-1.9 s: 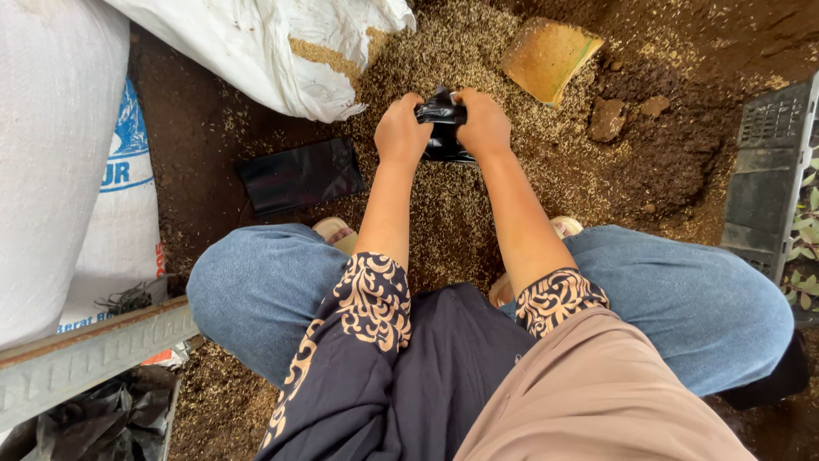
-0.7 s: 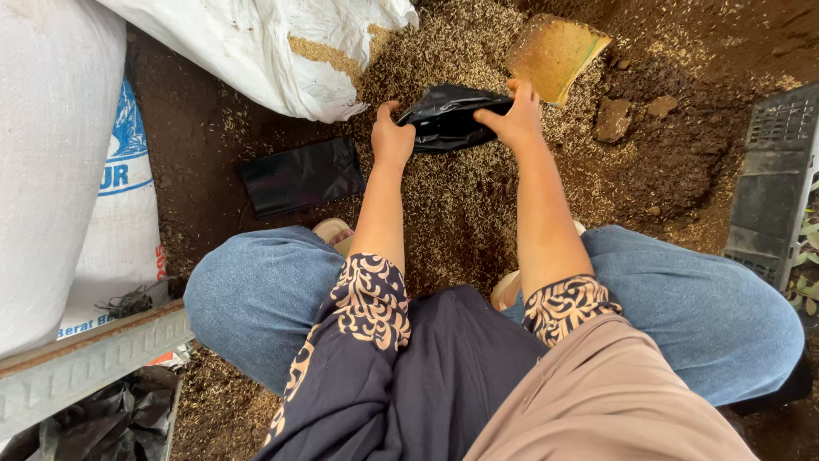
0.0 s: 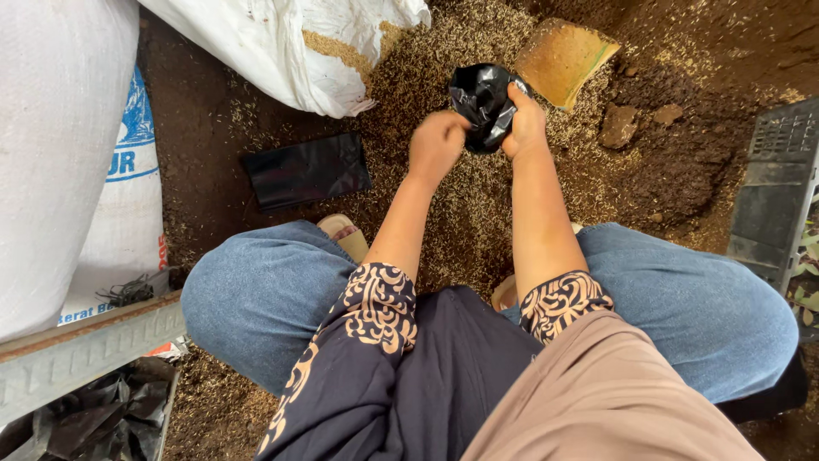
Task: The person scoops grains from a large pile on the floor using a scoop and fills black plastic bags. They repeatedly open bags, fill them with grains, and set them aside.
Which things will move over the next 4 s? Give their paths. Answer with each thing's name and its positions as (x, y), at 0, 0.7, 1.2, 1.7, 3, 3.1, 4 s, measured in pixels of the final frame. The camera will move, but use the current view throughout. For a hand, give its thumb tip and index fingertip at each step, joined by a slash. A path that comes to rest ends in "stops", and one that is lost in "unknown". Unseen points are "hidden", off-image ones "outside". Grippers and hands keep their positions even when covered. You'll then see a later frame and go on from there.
black plastic planter bag: (485, 105) (487, 104) (450, 104) (433, 112) (439, 46) stops
yellow curved plastic scoop: (566, 61) (566, 61) (566, 61) (566, 61) (579, 71) (586, 71) (534, 110)
left hand: (467, 129)/(466, 114) (444, 125)/(451, 101) (397, 56)/(407, 71) (397, 102)/(394, 88) (397, 102)/(375, 102) (409, 103)/(382, 104) (496, 91)/(464, 88)
right hand: (509, 85)/(498, 86) (506, 81)/(490, 76) (439, 150)/(426, 131) (450, 111)/(427, 105) (607, 80)/(624, 68) (616, 82)/(635, 58) (544, 92)/(567, 96)

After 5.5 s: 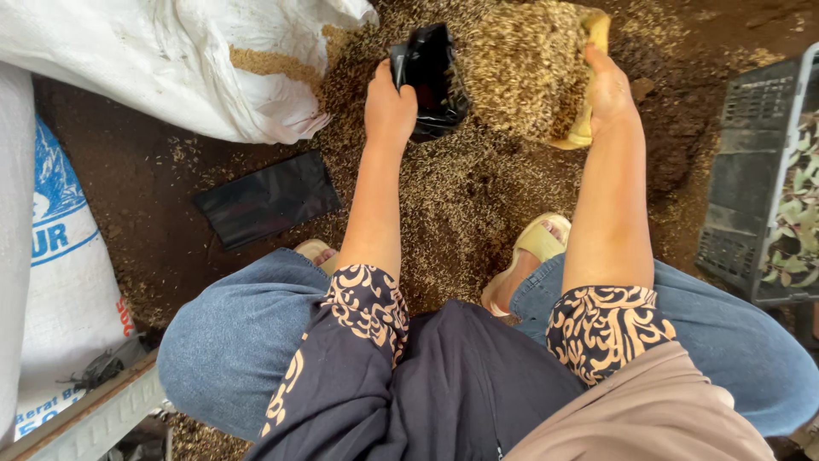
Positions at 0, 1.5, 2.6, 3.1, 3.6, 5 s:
black plastic planter bag: (430, 83) (436, 128) (442, 111) (428, 119) (428, 119) (440, 163)
yellow curved plastic scoop: (557, 74) (524, 71) (533, 82) stops
left hand: (399, 88)/(387, 61) (395, 109)/(396, 108) (395, 88)/(394, 88) (368, 143)/(359, 138) (417, 173)/(409, 166) (399, 146)/(397, 152)
right hand: (586, 48)/(587, 55) (517, 58)/(573, 30) (488, 94)/(491, 100) (497, 132)/(487, 129) (444, 169)/(433, 173) (484, 146)/(478, 151)

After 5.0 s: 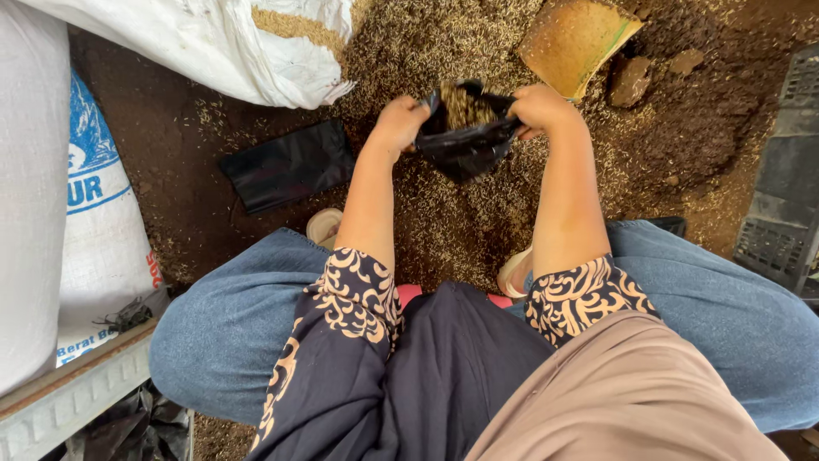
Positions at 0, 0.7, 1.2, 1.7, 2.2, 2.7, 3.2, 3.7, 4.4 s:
black plastic planter bag: (466, 131) (460, 106) (465, 111) (465, 127) (482, 113) (483, 109) (483, 108) (501, 108) (472, 125)
left hand: (424, 110)/(421, 117) (416, 91)/(411, 96) (422, 105)/(418, 113) (437, 108)/(432, 105) (482, 122)/(479, 118) (454, 88)/(452, 86) (452, 83)/(449, 84) (502, 75)/(492, 45) (440, 139)/(425, 130)
right hand: (515, 113)/(508, 118) (510, 73)/(511, 67) (507, 103)/(511, 94) (478, 112)/(469, 111) (482, 138)/(483, 119) (483, 129)/(478, 127) (449, 137)/(444, 113) (540, 84)/(541, 84) (484, 75)/(480, 62)

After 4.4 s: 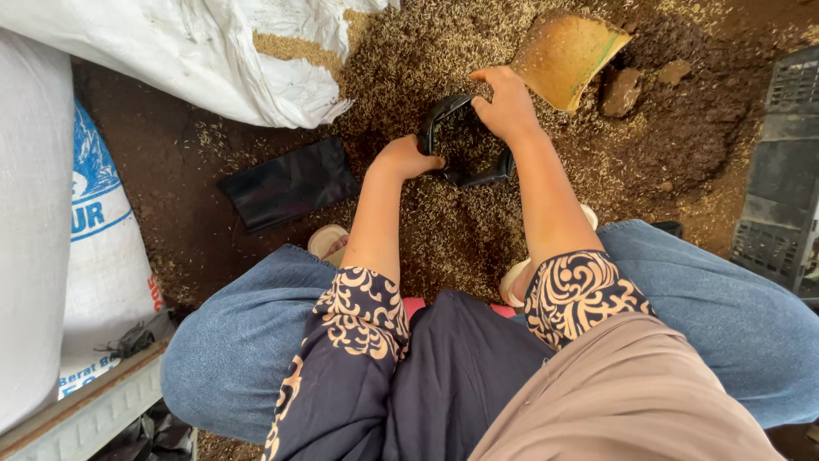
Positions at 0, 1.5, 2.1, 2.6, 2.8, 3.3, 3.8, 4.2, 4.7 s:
black plastic planter bag: (467, 141) (472, 145) (473, 161) (468, 157) (469, 141) (467, 141) (472, 140) (463, 128) (470, 148)
left hand: (436, 159)/(420, 149) (439, 93)/(432, 103) (433, 115)/(430, 116) (421, 112)/(423, 112) (412, 102)/(414, 101) (462, 96)/(463, 89) (463, 113)/(460, 112) (434, 103)/(427, 95) (439, 115)/(438, 114)
right hand: (479, 95)/(473, 81) (529, 96)/(521, 97) (469, 109)/(491, 116) (471, 103)/(471, 103) (492, 59)/(490, 69) (480, 145)/(468, 137) (446, 150)/(449, 132) (457, 138)/(453, 128) (433, 165)/(434, 142)

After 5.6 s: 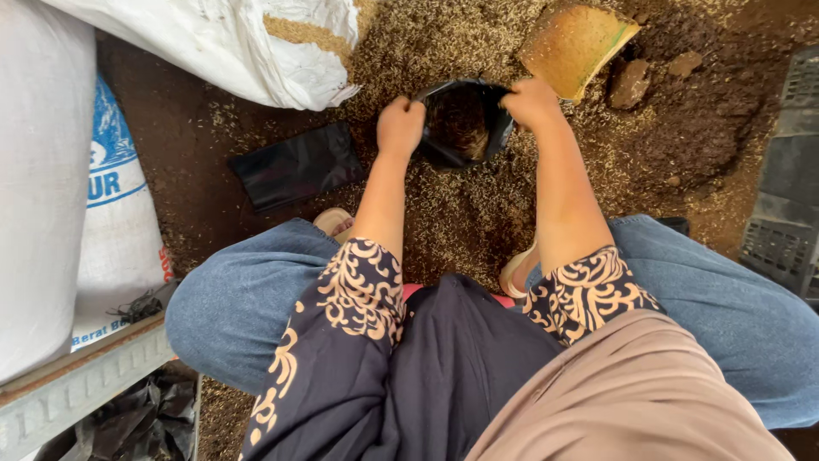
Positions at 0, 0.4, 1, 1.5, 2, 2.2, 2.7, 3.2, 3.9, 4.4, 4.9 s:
black plastic planter bag: (462, 124) (454, 131) (468, 121) (467, 125) (476, 128) (474, 124) (492, 124) (471, 125) (493, 127) (486, 137) (473, 124)
left hand: (421, 111)/(419, 119) (425, 141)/(417, 134) (435, 134)/(425, 139) (467, 136)/(463, 144) (487, 138)/(481, 147) (480, 131)/(474, 140) (472, 71)/(471, 69) (446, 128)/(429, 118) (497, 144)/(500, 141) (476, 112)/(476, 114) (457, 144)/(438, 156)
right hand: (502, 107)/(502, 110) (482, 109)/(494, 103) (504, 105)/(508, 91) (477, 139)/(474, 129) (496, 104)/(470, 115) (495, 96)/(467, 106) (508, 127)/(527, 127) (485, 90)/(507, 66) (485, 164)/(488, 146) (476, 138)/(482, 121) (514, 96)/(528, 86)

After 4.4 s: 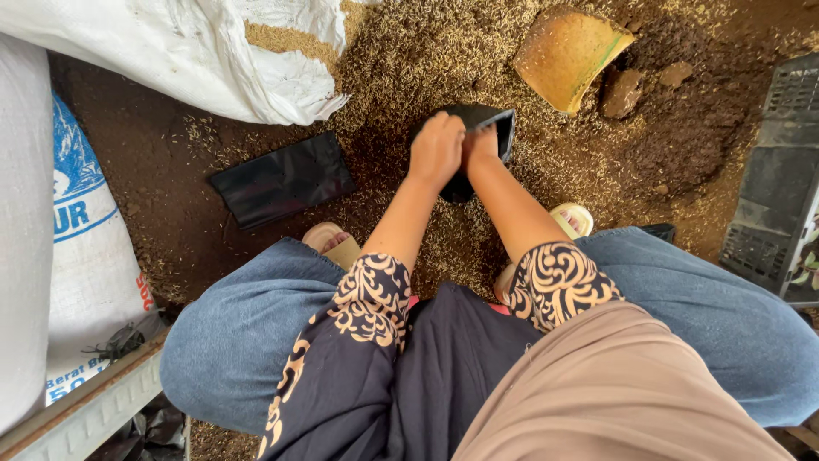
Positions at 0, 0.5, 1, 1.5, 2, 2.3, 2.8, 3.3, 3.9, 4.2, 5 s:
black plastic planter bag: (468, 149) (455, 138) (440, 137) (463, 135) (463, 135) (463, 135) (463, 135) (463, 135) (434, 137) (437, 136) (451, 141)
yellow curved plastic scoop: (571, 58) (571, 58) (571, 58) (586, 41) (607, 20) (534, 22) (528, 31) (547, 41) (494, 81) (466, 93) (539, 41)
left hand: (458, 131)/(458, 134) (440, 163)/(420, 174) (401, 130)/(396, 137) (389, 68)/(355, 61) (416, 36)/(366, 24) (435, 26)/(392, 19) (452, 18)/outside (432, 67)/(408, 51) (423, 153)/(427, 168) (419, 152)/(423, 162) (407, 125)/(388, 126)
right hand: (458, 150)/(463, 130) (497, 113)/(511, 101) (470, 126)/(482, 106) (594, 41)/(644, 34) (632, 17)/outside (547, 39)/outside (533, 36)/(555, 17) (555, 41)/(560, 41) (509, 83)/(541, 32) (502, 99)/(516, 43) (502, 110)/(502, 115)

